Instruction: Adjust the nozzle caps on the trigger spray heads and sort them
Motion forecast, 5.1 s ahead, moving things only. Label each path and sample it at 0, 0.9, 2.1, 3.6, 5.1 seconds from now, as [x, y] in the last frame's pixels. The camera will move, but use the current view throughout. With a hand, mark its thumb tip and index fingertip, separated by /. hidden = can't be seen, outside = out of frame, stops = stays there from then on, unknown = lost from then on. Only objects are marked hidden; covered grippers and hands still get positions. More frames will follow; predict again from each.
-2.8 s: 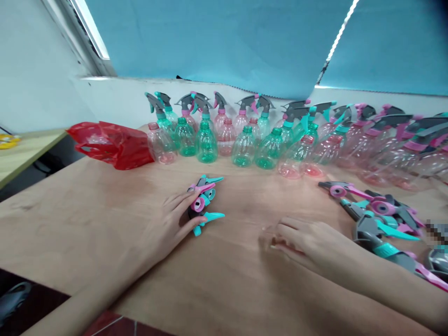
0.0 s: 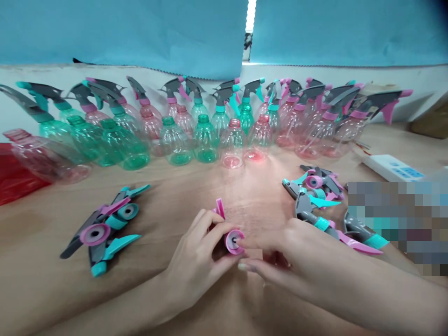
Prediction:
left hand: [241, 247]/[241, 231] [233, 240]/[238, 229] [243, 246]/[251, 234] [232, 240]/[239, 228] [240, 241]/[242, 224]
right hand: [253, 263]/[266, 279] [242, 265]/[237, 249] [256, 243]/[261, 253] [254, 239]/[249, 249] [249, 232]/[265, 244]

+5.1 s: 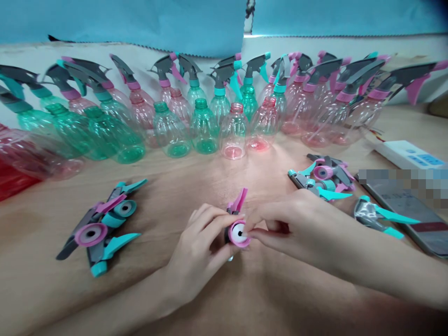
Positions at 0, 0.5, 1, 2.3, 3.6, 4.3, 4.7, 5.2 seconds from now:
grey spray head with pink collar and trigger: [236, 229] [236, 230] [236, 230] [235, 233] [137, 217] [146, 206] stops
grey spray head with pink collar and trigger: [327, 171] [327, 171] [327, 171] [327, 171] [327, 171] [327, 171] [327, 171] [345, 155]
left hand: [244, 240]/[246, 221] [244, 241]/[248, 220] [244, 244]/[246, 219] [247, 253]/[253, 229] [158, 225]/[156, 209] [278, 192]/[283, 190] [312, 180]/[313, 175] [310, 169]/[311, 164]
right hand: [254, 231]/[272, 244] [256, 237]/[260, 250] [263, 235]/[262, 252] [259, 244]/[258, 256] [249, 256]/[246, 258] [333, 176]/[329, 175] [331, 173]/[314, 163] [347, 155]/[334, 151]

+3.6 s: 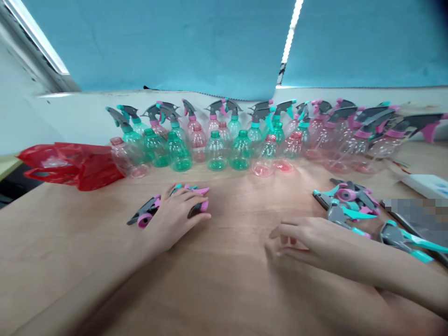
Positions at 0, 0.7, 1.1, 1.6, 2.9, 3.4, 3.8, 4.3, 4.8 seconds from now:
grey spray head with pink collar and trigger: [196, 206] [202, 199] stops
grey spray head with pink collar and trigger: [350, 193] [350, 193] [350, 193] [367, 177] [290, 216] [278, 211] [274, 207] [276, 211] [271, 218]
left hand: [210, 215]/[207, 204] [306, 202]/[311, 201] [337, 195]/[338, 192] [335, 185]/[336, 182] [295, 228]/[287, 214] [285, 228]/[282, 207] [281, 220]/[278, 202] [280, 218]/[275, 207] [276, 224]/[272, 213]
right hand: [284, 248]/[280, 250] [357, 193]/[353, 193] [356, 193]/[339, 183] [369, 177]/[356, 173] [313, 223]/[303, 216] [303, 214]/[282, 220] [291, 207]/[270, 207] [286, 204]/[272, 212] [278, 218]/[278, 220]

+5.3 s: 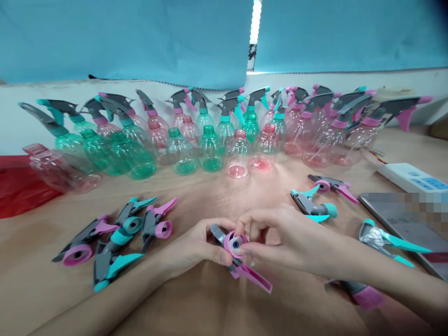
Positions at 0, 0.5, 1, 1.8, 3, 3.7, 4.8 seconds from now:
grey spray head with pink collar and trigger: [235, 251] [239, 260] [238, 258] [238, 255] [239, 257] [241, 261] [231, 260]
left hand: [237, 266]/[240, 242] [246, 274]/[244, 251] [243, 273]/[243, 245] [243, 275]/[240, 242] [243, 274]/[243, 242] [249, 276]/[249, 247] [246, 278]/[248, 251]
right hand: [239, 250]/[241, 247] [246, 252]/[255, 254] [250, 252]/[257, 256] [250, 252]/[254, 257] [252, 243]/[245, 250] [250, 249]/[242, 252] [250, 260]/[245, 267]

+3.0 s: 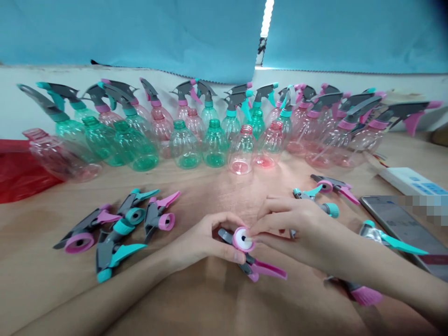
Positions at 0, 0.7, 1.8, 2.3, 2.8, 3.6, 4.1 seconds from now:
grey spray head with pink collar and trigger: [244, 250] [245, 254] [236, 252] [167, 291] [141, 219] [149, 215] [149, 215]
grey spray head with teal collar and trigger: hidden hidden hidden hidden hidden [308, 232] [314, 225]
left hand: [247, 267]/[247, 236] [252, 269]/[253, 242] [250, 271]/[253, 245] [188, 285]/[188, 260] [156, 225]/[149, 210] [285, 224]/[287, 221] [314, 240]/[323, 234]
right hand: [257, 237]/[249, 244] [254, 243]/[246, 246] [255, 254]/[249, 260] outside/[180, 334] [232, 288]/[219, 260] [346, 263]/[329, 256] [365, 246]/[348, 242]

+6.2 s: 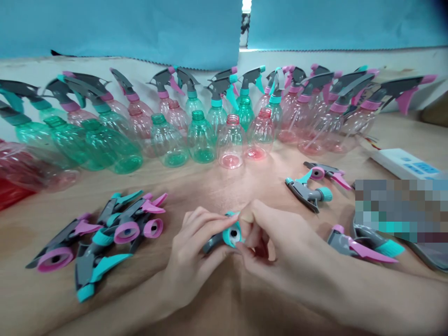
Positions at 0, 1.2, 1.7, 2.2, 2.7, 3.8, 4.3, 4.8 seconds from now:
grey spray head with teal collar and trigger: [228, 235] [224, 229] [226, 231] [227, 233] [228, 235] [228, 234] [226, 231] [223, 257]
left hand: [235, 243]/[239, 226] [233, 235]/[234, 223] [239, 240]/[236, 218] [240, 241]/[239, 221] [240, 243]/[240, 222] [238, 243]/[242, 222] [237, 241]/[239, 219] [235, 261]/[237, 242]
right hand: [253, 246]/[251, 247] [249, 237]/[247, 261] [248, 227]/[257, 223] [245, 224]/[245, 229] [246, 231]/[238, 239] [243, 233]/[244, 250] [241, 233]/[240, 241] [242, 258]/[232, 258]

